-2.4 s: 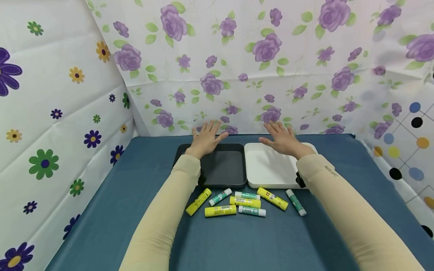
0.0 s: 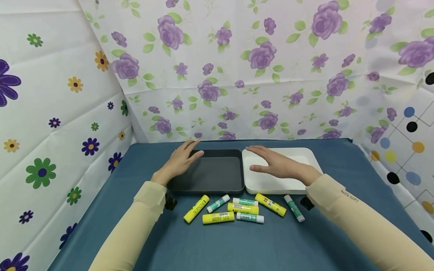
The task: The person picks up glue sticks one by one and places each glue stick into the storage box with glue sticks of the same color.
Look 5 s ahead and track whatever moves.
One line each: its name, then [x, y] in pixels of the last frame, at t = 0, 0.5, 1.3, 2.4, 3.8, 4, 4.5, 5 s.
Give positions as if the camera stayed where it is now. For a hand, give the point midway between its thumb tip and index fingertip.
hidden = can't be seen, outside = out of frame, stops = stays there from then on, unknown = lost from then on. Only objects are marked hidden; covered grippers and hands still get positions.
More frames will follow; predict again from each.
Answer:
left hand: [199, 146] [192, 148] [181, 153] [172, 162] [171, 170] unknown
right hand: [244, 157] [242, 162] [239, 171] [239, 199] [242, 211] [242, 211] [245, 215] [244, 218]

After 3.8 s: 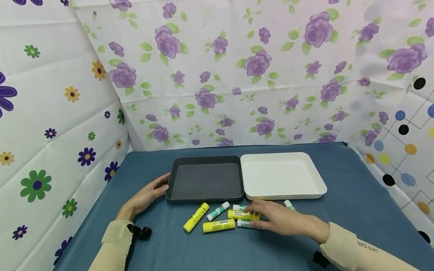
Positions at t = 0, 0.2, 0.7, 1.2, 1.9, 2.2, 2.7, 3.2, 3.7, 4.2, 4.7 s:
green and white glue stick: [248, 224] [248, 224] [248, 224] [248, 224] [247, 227] [247, 229] [247, 230] [247, 231] [248, 230] [249, 219] [258, 197]
right hand: [242, 217] [242, 217] [245, 221] [244, 224] [243, 226] [242, 227] [242, 228] [242, 229] [242, 228] [244, 217] [253, 197]

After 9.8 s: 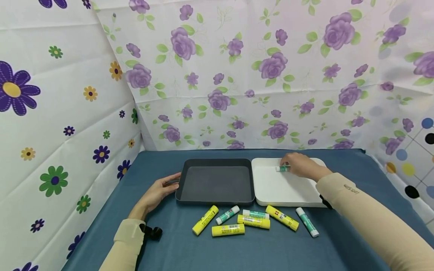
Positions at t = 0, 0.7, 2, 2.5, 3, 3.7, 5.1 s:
right hand: [280, 166] [276, 164] [276, 193] [275, 201] [276, 208] [271, 210] [272, 212]

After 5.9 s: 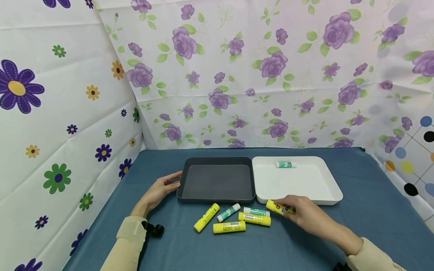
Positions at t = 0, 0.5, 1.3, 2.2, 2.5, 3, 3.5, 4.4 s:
yellow glue stick: [281, 209] [281, 205] [278, 199] [266, 183] [259, 178] [256, 173] [252, 169] [241, 163]
right hand: [273, 207] [272, 200] [270, 194] [259, 179] [253, 175] [250, 170] [246, 166] [235, 161]

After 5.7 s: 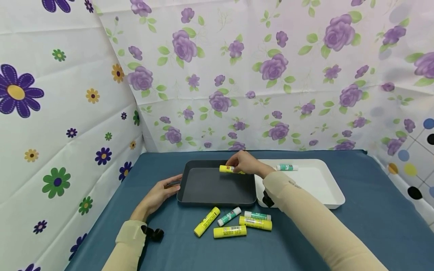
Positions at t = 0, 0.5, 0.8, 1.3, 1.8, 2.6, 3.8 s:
yellow glue stick: [233, 169] [232, 169] [230, 169] [228, 171] [228, 171] [228, 173] [228, 180]

